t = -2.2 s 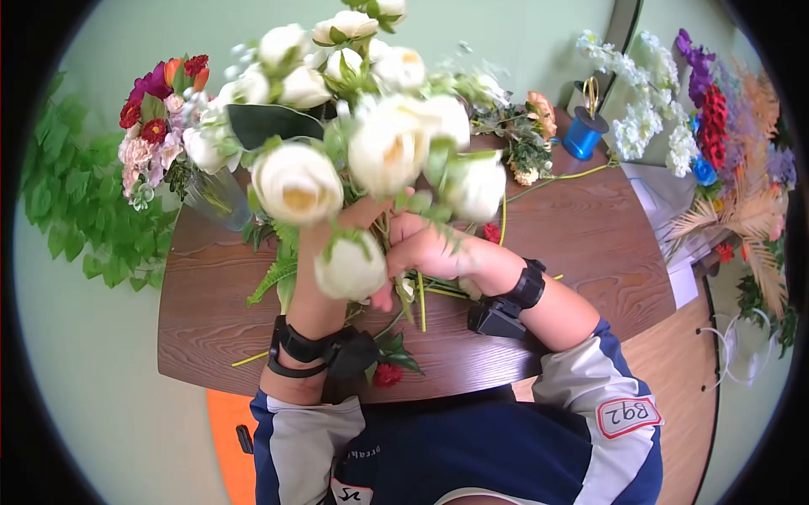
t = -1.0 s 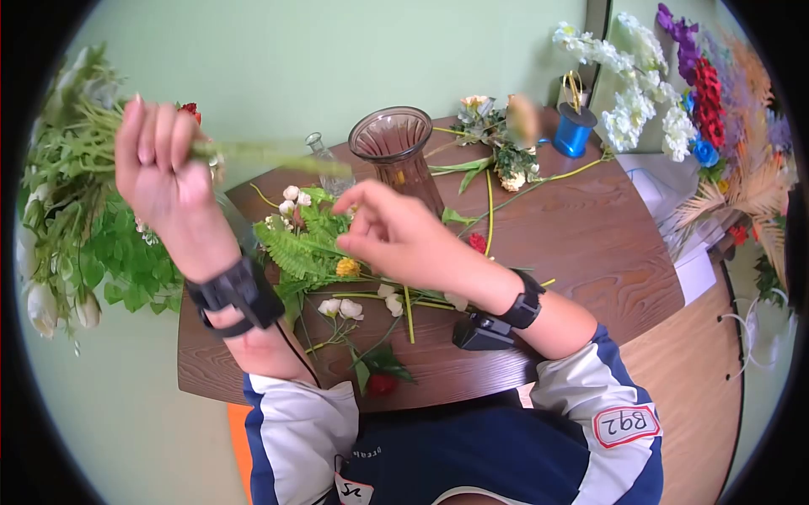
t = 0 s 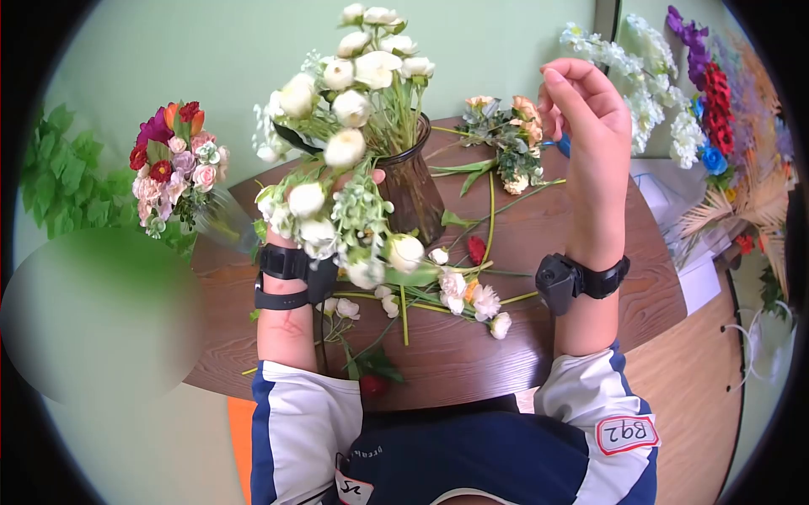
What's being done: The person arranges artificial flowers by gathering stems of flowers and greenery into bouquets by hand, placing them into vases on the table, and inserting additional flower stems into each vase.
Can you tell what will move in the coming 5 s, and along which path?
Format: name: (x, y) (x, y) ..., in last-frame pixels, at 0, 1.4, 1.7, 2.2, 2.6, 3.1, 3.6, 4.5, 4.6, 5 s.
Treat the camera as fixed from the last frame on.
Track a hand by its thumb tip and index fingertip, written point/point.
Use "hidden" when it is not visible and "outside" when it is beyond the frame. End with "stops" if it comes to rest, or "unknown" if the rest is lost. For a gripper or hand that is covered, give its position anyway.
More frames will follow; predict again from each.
white rose bouquet: (351, 151) (376, 129) (368, 131) (367, 123) (350, 108) (355, 116) (369, 138) stops
bright red tulip: (411, 275) (411, 275) (411, 275) (411, 275) (411, 275) (411, 275) (411, 275) (411, 275) (400, 283) (395, 289)
small pale blossom stem: hidden hidden hidden hidden hidden hidden hidden (316, 238) (273, 211) (192, 215)
left hand: (296, 164)/(345, 146) (349, 165)/(332, 136) (280, 154)/(305, 120) (297, 154)/(291, 131) (300, 166)/(295, 145) (298, 183)/(278, 157) (347, 244)/(367, 235) (277, 229)/(282, 224) (230, 215)/(238, 202) (164, 212)/(167, 208)
right hand: (551, 75)/(546, 70) (452, 210)/(448, 144) (432, 270)/(419, 200) (421, 166)/(382, 126) (436, 125)/(402, 91) (428, 133)/(409, 108) (445, 190)/(403, 168) (452, 257)/(433, 243) (442, 264)/(425, 255) (431, 292)/(425, 277)

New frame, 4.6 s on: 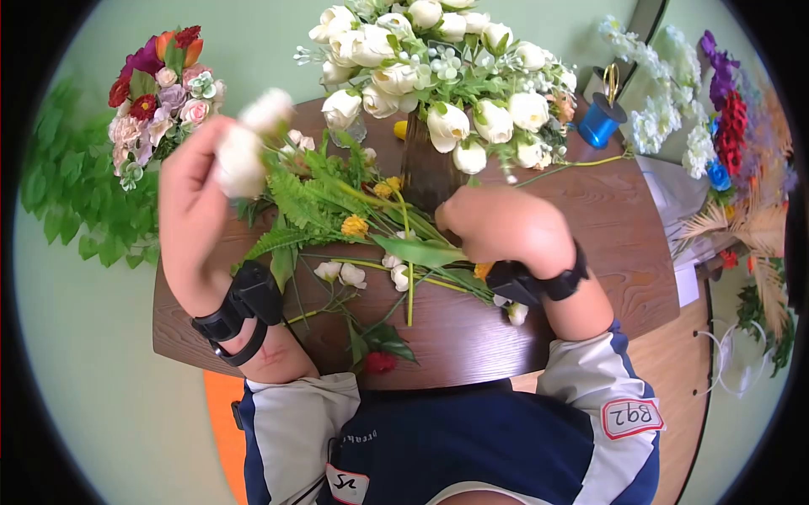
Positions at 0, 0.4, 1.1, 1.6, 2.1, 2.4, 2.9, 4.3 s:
white rose bouquet: (436, 78) (436, 78) (441, 58) (480, 44) (482, 42) (486, 52) (95, 57) (100, 269)
bright red tulip: (415, 250) (403, 255) (461, 190) (477, 191) (478, 174) (475, 175) (498, 192) (231, 131)
small pale blossom stem: (272, 158) (175, 161) hidden hidden (393, 120) stops
left hand: (233, 153)/(246, 137) (142, 153)/(147, 148) (431, 112)/(423, 82) (482, 86)/(464, 50) (466, 84)/(467, 53) (464, 43)/(463, 19) (153, 18)/(172, 11) (150, 255)/(134, 205)
right hand: (476, 234)/(455, 221) (454, 263)/(447, 245) (531, 196)/(498, 164) (526, 181)/(519, 170) (520, 104)/(514, 85) (523, 109)/(521, 83) (550, 111)/(534, 95) (348, 199)/(322, 194)

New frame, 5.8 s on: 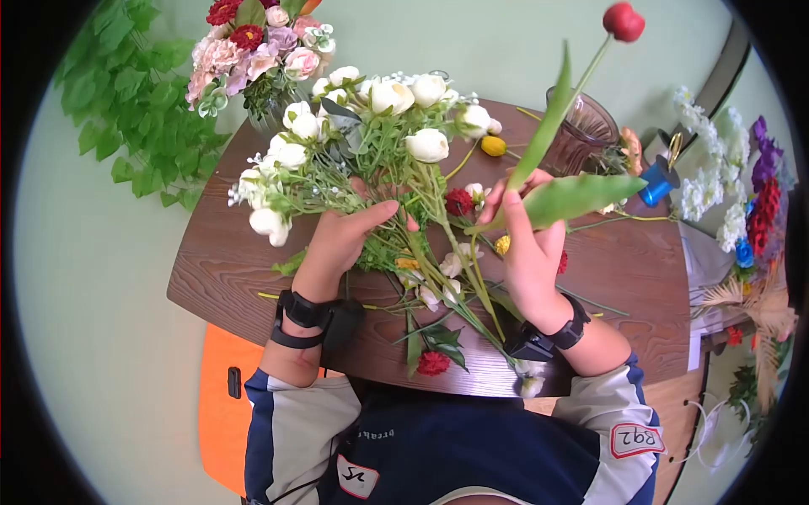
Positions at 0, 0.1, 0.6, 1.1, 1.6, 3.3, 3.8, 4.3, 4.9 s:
white rose bouquet: (354, 158) (356, 156) (371, 163) (349, 155) (314, 161) (342, 245) (386, 202) (239, 197) (190, 177)
bright red tulip: (556, 120) (507, 141) (464, 156) (414, 112) (506, 82) (278, 205) (304, 96) (151, 146) (175, 142)
white bud sprig with greenery: (436, 164) (438, 166) (433, 155) (540, 77) (547, 67) (468, 191) (468, 191) (468, 191) (477, 166)
green fern bunch: (379, 250) (379, 250) (379, 250) (379, 250) (379, 250) (379, 250) (379, 250) (379, 250) (394, 176)
pale pink carnation stem: (528, 372) (528, 372) (528, 372) (528, 372) (528, 372) (528, 372) (528, 372) (528, 372) (536, 325)
yellow pompom flower stem: (407, 264) (407, 264) (407, 264) (407, 264) (407, 264) (407, 264) (407, 264) (407, 264) (432, 202)
left hand: (392, 205)/(395, 178) (400, 214)/(405, 176) (411, 218)/(415, 182) (377, 204)/(376, 171) (368, 213)/(366, 185) (387, 224)/(380, 246) (377, 216)/(375, 227) (306, 175)/(316, 209) (260, 175)/(268, 208)
right hand: (506, 195)/(504, 178) (485, 214)/(483, 193) (458, 220)/(454, 209) (530, 186)/(531, 163) (571, 169)/(567, 139) (392, 269)/(402, 218) (403, 278)/(391, 241) (444, 333)/(446, 303) (493, 267)/(491, 251)

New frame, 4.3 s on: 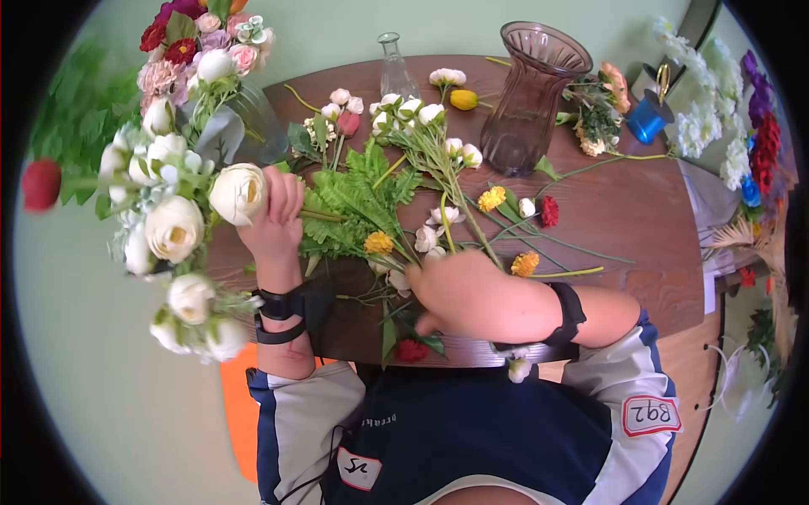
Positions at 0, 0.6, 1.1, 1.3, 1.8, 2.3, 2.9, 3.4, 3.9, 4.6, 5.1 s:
white rose bouquet: (190, 208) (145, 202) (193, 191) (188, 180) (208, 183) (179, 182) (218, 193) (255, 175) (251, 167) (276, 173) (306, 187)
bright red tulip: (101, 187) (124, 174) (133, 132) (131, 134) (147, 124) (134, 133) (165, 119) (218, 85) (215, 81) (295, 52) (317, 52)
dusky pink tulip: (339, 151) (339, 151) (339, 151) (339, 151) (339, 151) (339, 151) (324, 179) (341, 78) (411, 18) (317, 51) (315, 45)
white bud sprig with greenery: (436, 158) (434, 121) (406, 122) (406, 122) (406, 122) (433, 123) (358, 124) stops
green fern bunch: (354, 205) (350, 149) (341, 159) (341, 159) (340, 165) (401, 168) (337, 218) stops
red flower with dark leaves: (408, 335) (408, 335) (402, 340) (429, 324) (452, 298) (483, 261) (483, 261) (483, 261) (483, 261) hidden hidden
pale pink carnation stem: (518, 366) (530, 286) (550, 246) stops
yellow pompom flower stem: (378, 244) (401, 169) (435, 200) (435, 200) (435, 200) (435, 200) (435, 200) (435, 200) (435, 200) (435, 200) hidden
left hand: (249, 170)/(268, 202) (208, 181)/(224, 211) (246, 173)/(254, 201) (243, 173)/(250, 200) (256, 168)/(261, 196) (237, 169)/(244, 198) (257, 198)/(268, 201) (292, 179)/(299, 168) (288, 182)/(320, 172) (336, 203)/(359, 161) (351, 208)/(340, 159)
right hand: (430, 306)/(427, 273) (478, 227)/(472, 210) (404, 321)/(379, 313) (417, 300)/(406, 297) (413, 217)/(386, 185) (470, 209)/(476, 202) (328, 175)/(337, 178) (335, 84)/(344, 92) outside (316, 47)/(326, 57) (316, 73)/(329, 80)

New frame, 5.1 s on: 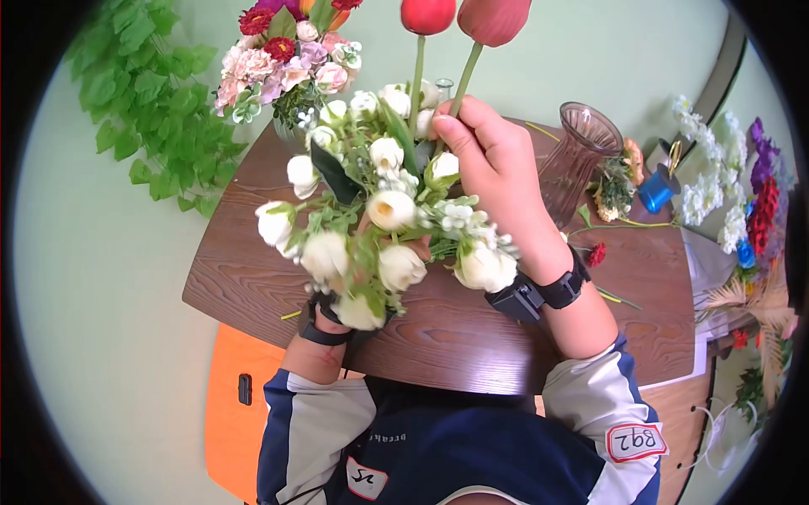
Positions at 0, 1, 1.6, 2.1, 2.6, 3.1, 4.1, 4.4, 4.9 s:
white rose bouquet: (379, 208) (370, 204) (346, 170) (312, 160) (352, 156) (353, 156) (347, 173) (350, 183) (337, 181)
bright red tulip: (415, 95) (387, 95) (359, 87) (286, 64) (352, 80) (346, 95) (282, 107) (266, 130) (300, 103)
dusky pink tulip: (458, 101) (420, 114) (473, 140) (465, 143) (403, 155) (438, 133) (456, 171) (499, 157) (403, 180)
left hand: (419, 234)/(411, 191) (344, 218)/(374, 209) (355, 196)/(368, 193) (346, 169)/(364, 192) (380, 194)/(378, 176) (358, 195)/(385, 176) (379, 211)/(380, 195) (403, 221)/(403, 215) (387, 215)/(384, 192)
right hand: (442, 120)/(446, 127) (412, 169)/(410, 157) (412, 183)/(418, 173) (418, 174)/(435, 178) (388, 212)/(403, 214) (407, 189)/(430, 189) (431, 219)/(454, 229) (440, 190)/(461, 199) (401, 218)/(415, 217)

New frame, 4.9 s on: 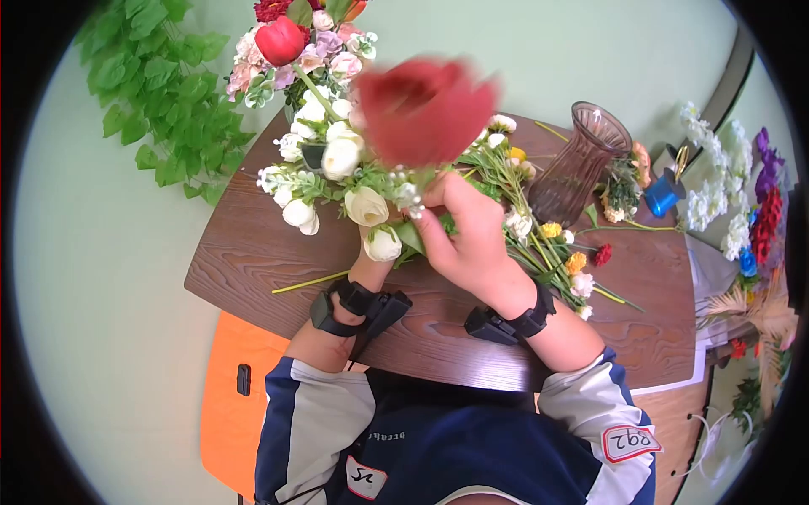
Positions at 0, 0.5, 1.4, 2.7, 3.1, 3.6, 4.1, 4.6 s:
white rose bouquet: (348, 170) (364, 175) (389, 201) (382, 197) (402, 203) (408, 208) (403, 209) (403, 193)
bright red tulip: (313, 91) (323, 87) (409, 97) (354, 101) (402, 109) (416, 109) (408, 110) (409, 95)
dusky pink tulip: (423, 164) (502, 134) (496, 136) (502, 172) (529, 189) (523, 191) (523, 193) (521, 159)
left hand: (397, 206)/(395, 184) (385, 174)/(393, 160) (390, 186)/(400, 171) (389, 195)/(403, 176) (393, 220)/(410, 198) (415, 209)/(431, 189) (417, 210)/(434, 188) (404, 205)/(424, 184)
right hand: (415, 207)/(430, 206) (458, 162)/(480, 169) (453, 164)/(472, 175) (492, 152)/(440, 185) (545, 148)/(504, 187) (536, 153)/(522, 194) (548, 148)/(543, 226) (560, 134)/(562, 193)

